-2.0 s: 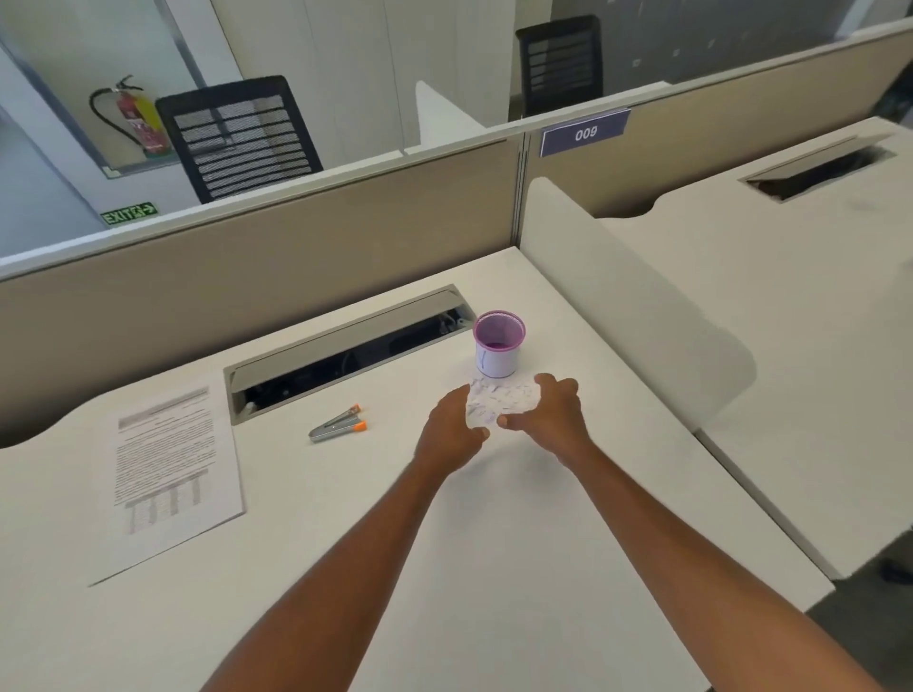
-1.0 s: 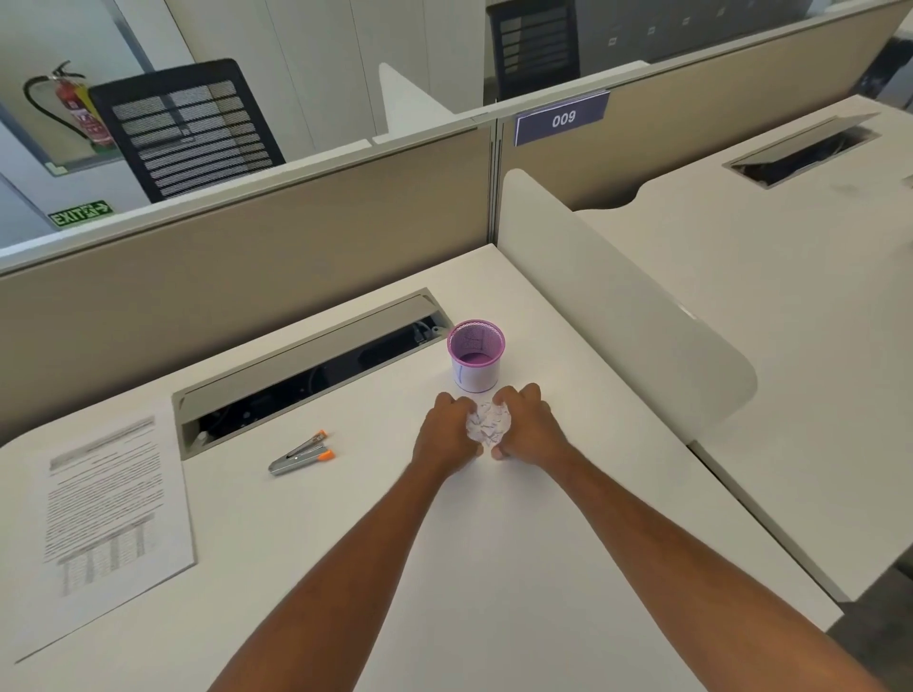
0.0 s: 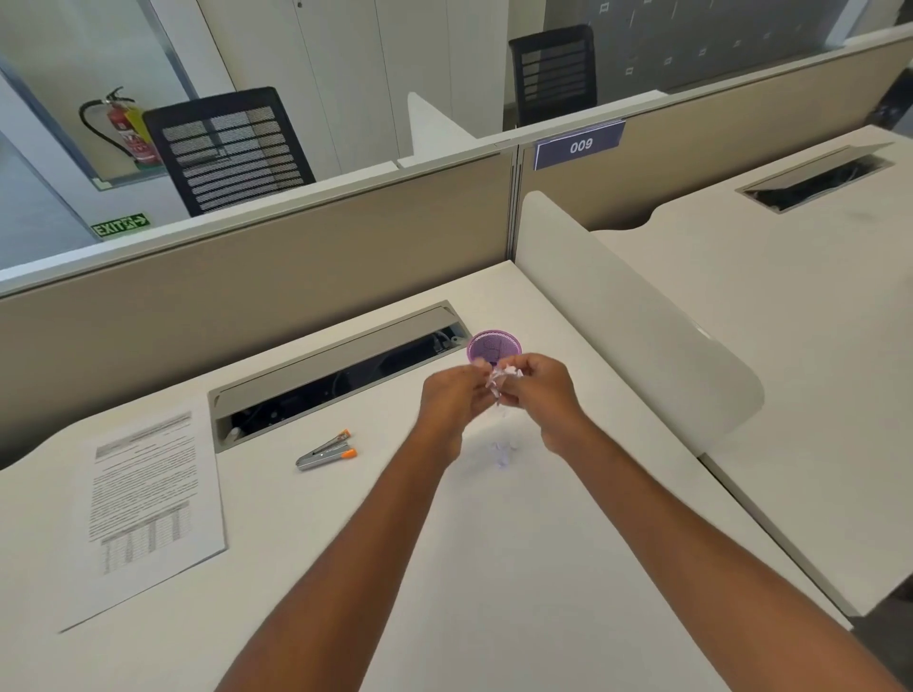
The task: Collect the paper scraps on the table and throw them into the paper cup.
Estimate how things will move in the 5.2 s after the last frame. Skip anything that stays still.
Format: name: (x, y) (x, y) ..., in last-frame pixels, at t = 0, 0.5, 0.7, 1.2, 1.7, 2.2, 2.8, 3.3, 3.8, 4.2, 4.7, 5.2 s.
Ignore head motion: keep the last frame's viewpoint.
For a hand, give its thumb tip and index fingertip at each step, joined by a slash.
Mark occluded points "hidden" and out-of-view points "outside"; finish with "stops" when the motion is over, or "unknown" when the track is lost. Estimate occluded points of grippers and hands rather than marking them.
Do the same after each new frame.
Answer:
large bunch of paper scraps: (504, 377) (504, 350) (493, 367) stops
small bunch of paper scraps: (502, 454) (502, 454) (502, 454) (502, 454) (502, 454) (502, 454) (487, 442) (494, 450) (501, 458) (496, 451) (499, 454) (495, 460)
left hand: (488, 372)/(496, 375) (438, 293)/(475, 326) (430, 291)/(467, 319) (434, 282)/(471, 310) (425, 287)/(464, 313) (486, 437)/(465, 412) (498, 467)/(473, 418) (499, 472)/(479, 422) (488, 466)/(474, 415) (482, 464)/(487, 432) (474, 467)/(481, 475) (480, 471)/(492, 454)
right hand: (497, 385)/(499, 373) (513, 301)/(505, 331) (519, 292)/(508, 318) (504, 292)/(492, 319) (527, 305)/(515, 316) (521, 423)/(547, 391) (495, 450)/(495, 420) (504, 473)/(493, 447) (510, 491)/(525, 456) (496, 470)/(505, 443) (502, 466)/(504, 450) (506, 468)/(494, 452)

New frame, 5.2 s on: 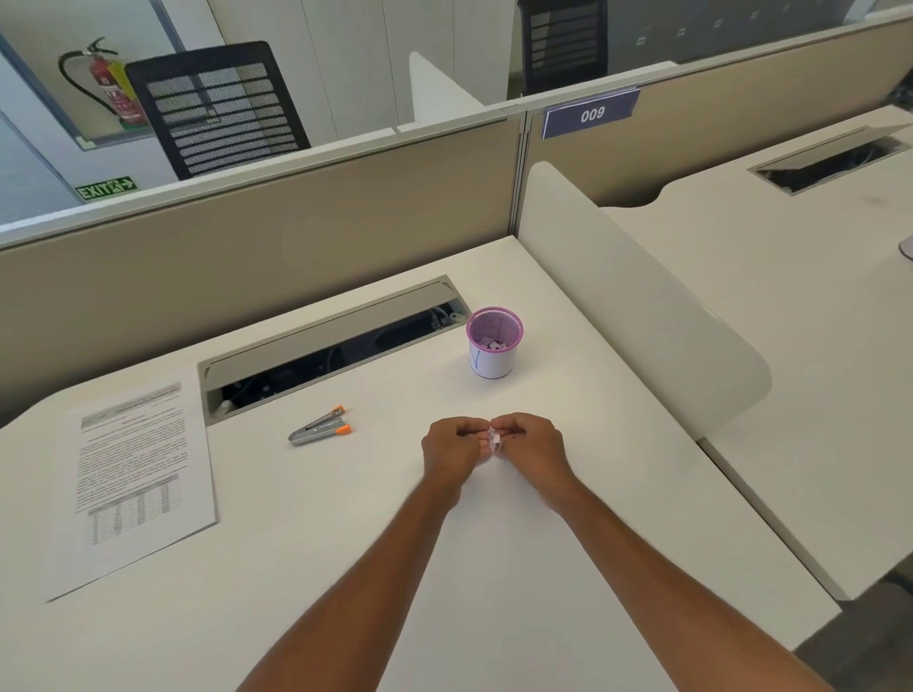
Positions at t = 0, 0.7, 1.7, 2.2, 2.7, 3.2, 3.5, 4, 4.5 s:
small bunch of paper scraps: (494, 439) (501, 375) (488, 346) hidden hidden hidden hidden hidden hidden
pinch of paper scraps: hidden (490, 439) (490, 439) (491, 441) (491, 443) (491, 444) (507, 404) (499, 323) (502, 314)
left hand: (477, 450)/(490, 433) (471, 388)/(494, 371) (472, 330)/(453, 315) (475, 456)/(456, 417) (468, 468)/(455, 430) (468, 468)/(455, 427) (473, 461)/(469, 435) (493, 442)/(490, 438) (475, 448)/(479, 449)
right hand: (504, 448)/(493, 430) (510, 384)/(501, 368) (504, 355)/(498, 347) (494, 457)/(476, 424) (514, 473)/(497, 461) (509, 448)/(490, 446) (508, 402)/(508, 392) (507, 323)/(504, 313) (514, 321)/(501, 307)

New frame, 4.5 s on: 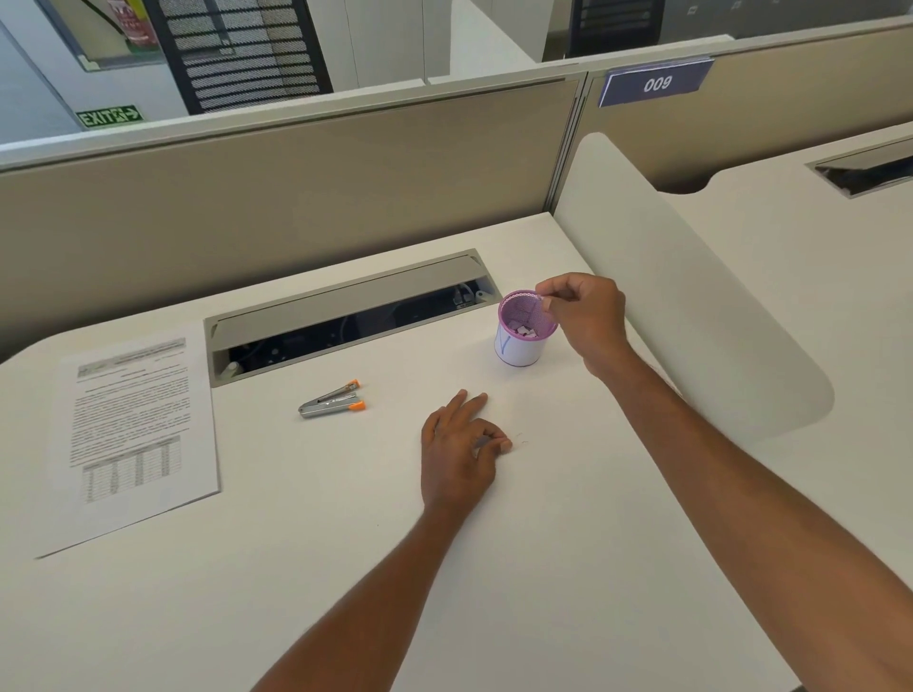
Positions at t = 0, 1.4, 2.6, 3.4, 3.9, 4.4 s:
left hand: (495, 440)/(499, 442) (492, 422)/(492, 428) (527, 308)/(520, 314) (543, 465)/(524, 417) (539, 467)/(526, 417) (467, 493)/(460, 452)
right hand: (553, 309)/(541, 293) (536, 438)/(528, 431) (534, 439)/(537, 442) (556, 336)/(555, 341) (560, 304)/(541, 312) (497, 419)/(499, 413)

